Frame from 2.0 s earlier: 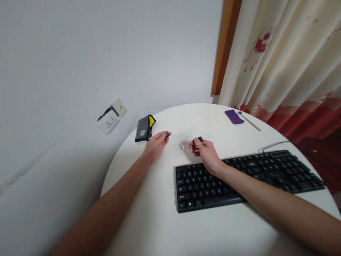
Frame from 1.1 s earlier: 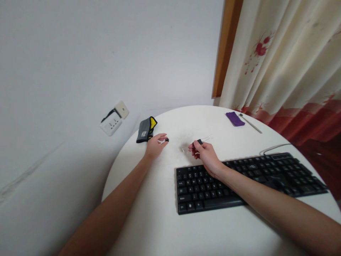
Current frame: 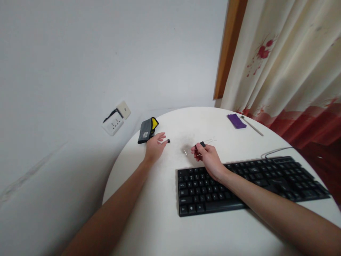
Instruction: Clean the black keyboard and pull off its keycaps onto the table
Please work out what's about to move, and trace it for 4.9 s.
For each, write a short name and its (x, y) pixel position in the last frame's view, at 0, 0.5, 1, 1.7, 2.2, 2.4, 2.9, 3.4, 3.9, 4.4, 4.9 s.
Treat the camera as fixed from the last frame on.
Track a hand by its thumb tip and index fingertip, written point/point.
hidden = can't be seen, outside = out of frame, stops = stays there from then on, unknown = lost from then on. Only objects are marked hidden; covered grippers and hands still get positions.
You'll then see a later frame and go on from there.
black wire keycap puller: (201, 144) (200, 146) (201, 145) (192, 160) (194, 151) (198, 148) (201, 147) (201, 145) (202, 148) (197, 156) (190, 144)
black keycap: hidden hidden hidden hidden hidden (191, 160) (192, 156) (190, 154) (187, 152) (187, 154) (183, 150)
left hand: (167, 142)/(166, 134) (168, 143)/(166, 134) (168, 144)/(165, 135) (190, 175)/(188, 172) (190, 170)/(192, 169) (190, 163)/(193, 161) (191, 158)/(193, 154) (191, 157)/(192, 152) (190, 156)/(189, 150) (191, 159)/(189, 154) (152, 132)/(162, 138)
right hand: (196, 142)/(193, 151) (195, 144)/(192, 153) (196, 144)/(193, 152) (190, 164)/(191, 168) (191, 154)/(194, 161) (193, 150)/(193, 157) (196, 147)/(194, 151) (196, 146)/(194, 150) (198, 148)/(192, 148) (190, 157)/(187, 155) (185, 152)/(186, 151)

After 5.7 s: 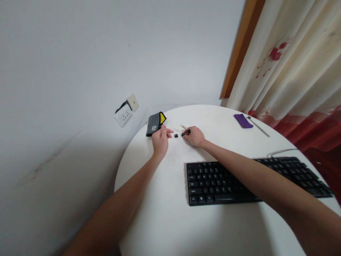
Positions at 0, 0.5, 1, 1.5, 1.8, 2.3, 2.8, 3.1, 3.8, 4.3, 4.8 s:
black wire keycap puller: (188, 131) (187, 131) (193, 126) (215, 144) (213, 149) (209, 149) (214, 145) (212, 146) (213, 145) (214, 145) (218, 148)
left hand: (164, 125)/(173, 133) (165, 125)/(173, 133) (164, 125)/(172, 133) (178, 131)/(184, 140) (179, 132)/(184, 141) (191, 140)/(194, 147) (204, 160)/(206, 156) (203, 157)/(204, 154) (203, 157)/(207, 155) (203, 156)/(206, 154) (203, 154)/(202, 149)
right hand: (184, 137)/(184, 134) (184, 138)/(184, 135) (187, 131)/(188, 129) (211, 144)/(206, 146) (208, 151)/(207, 155) (206, 152)/(207, 160) (210, 147)/(207, 155) (209, 149)/(205, 153) (209, 148)/(208, 154) (210, 148)/(207, 152) (214, 151)/(210, 151)

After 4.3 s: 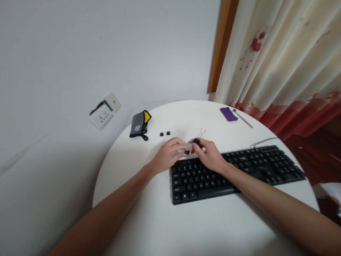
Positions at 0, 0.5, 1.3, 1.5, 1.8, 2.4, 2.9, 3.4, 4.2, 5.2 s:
black wire keycap puller: (197, 142) (200, 145) (200, 138) (189, 132) (179, 128) (178, 130) (177, 130) (177, 129) (201, 123) (197, 146)
black keycap: (187, 152) (185, 148) (188, 141) (182, 137) (174, 133) stops
left hand: (186, 154)/(189, 152) (186, 152)/(185, 147) (163, 133)/(171, 136) (150, 127)/(160, 133) (145, 126)/(155, 132) (146, 126)/(156, 133) (146, 125)/(157, 133) (146, 125)/(157, 133) (147, 126)/(156, 133) (157, 130)/(165, 138)
right hand: (193, 145)/(191, 149) (197, 148)/(193, 149) (189, 144)/(189, 141) (184, 139)/(185, 137) (177, 135)/(177, 133) (175, 135)/(176, 134) (174, 135)/(175, 134) (174, 135)/(175, 134) (195, 121)/(189, 130) (191, 149)/(195, 156)

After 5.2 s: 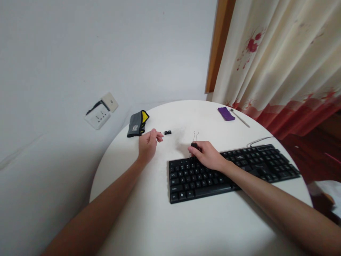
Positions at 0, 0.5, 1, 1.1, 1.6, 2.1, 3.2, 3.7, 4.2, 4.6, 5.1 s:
black wire keycap puller: (194, 145) (200, 141) (197, 142) (197, 141) (198, 141) (198, 145) (185, 128) (180, 127) (179, 128) (179, 128) (184, 120)
black keycap: hidden (188, 150) (187, 151) (187, 151) (187, 153) (184, 147) (178, 133) (173, 132) stops
left hand: (154, 129)/(163, 138) (187, 154)/(188, 147) (186, 154)/(188, 150) (187, 155)/(191, 151) (187, 156)/(192, 154) (185, 151)/(184, 146) (143, 127)/(156, 132) stops
right hand: (189, 148)/(192, 156) (192, 142)/(191, 148) (191, 143)/(189, 149) (191, 143)/(189, 149) (190, 144)/(190, 150) (192, 146)/(186, 145) (181, 136)/(180, 133) (176, 134)/(176, 132) (176, 134)/(176, 132) (175, 134)/(175, 132) (179, 126)/(179, 123)

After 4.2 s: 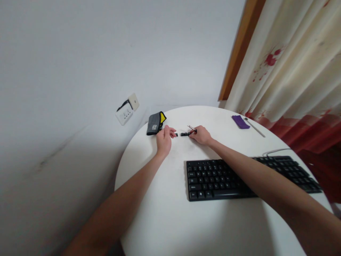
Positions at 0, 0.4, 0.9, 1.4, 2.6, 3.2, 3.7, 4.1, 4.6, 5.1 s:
black wire keycap puller: (194, 130) (194, 130) (201, 124) (227, 138) (217, 148) (223, 144) (219, 148) (219, 147) (219, 147) (222, 149)
black keycap: hidden hidden hidden hidden hidden (212, 154) (207, 154) (208, 155) (209, 156) (205, 149)
left hand: (167, 125)/(176, 132) (167, 125)/(176, 132) (166, 125)/(174, 133) (175, 129)/(181, 136) (181, 131)/(186, 139) (207, 154)/(207, 149) (208, 157)/(210, 154) (208, 157)/(213, 156) (208, 157)/(211, 155) (206, 154)/(207, 149)
right hand: (191, 136)/(190, 134) (190, 136)/(190, 134) (196, 129)/(195, 125) (223, 139)/(214, 137) (213, 150)/(214, 159) (217, 145)/(213, 151) (213, 148)/(205, 151) (213, 148)/(208, 153) (213, 148)/(211, 157) (216, 149)/(211, 149)

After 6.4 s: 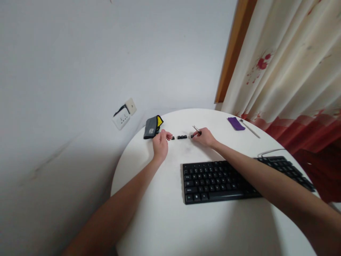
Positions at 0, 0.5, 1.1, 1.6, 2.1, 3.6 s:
black wire keycap puller: (199, 132) (195, 132) (195, 132) (195, 132) (195, 132) (225, 149)
left hand: (164, 129)/(172, 136) (165, 129)/(173, 137) (167, 130)/(174, 138) (167, 130)/(174, 138) (167, 129)/(174, 138) (176, 134)/(180, 143)
right hand: (194, 139)/(194, 136) (191, 139)/(190, 136) (191, 139)/(190, 136) (191, 139)/(190, 136) (191, 139)/(190, 136) (219, 150)/(218, 154)

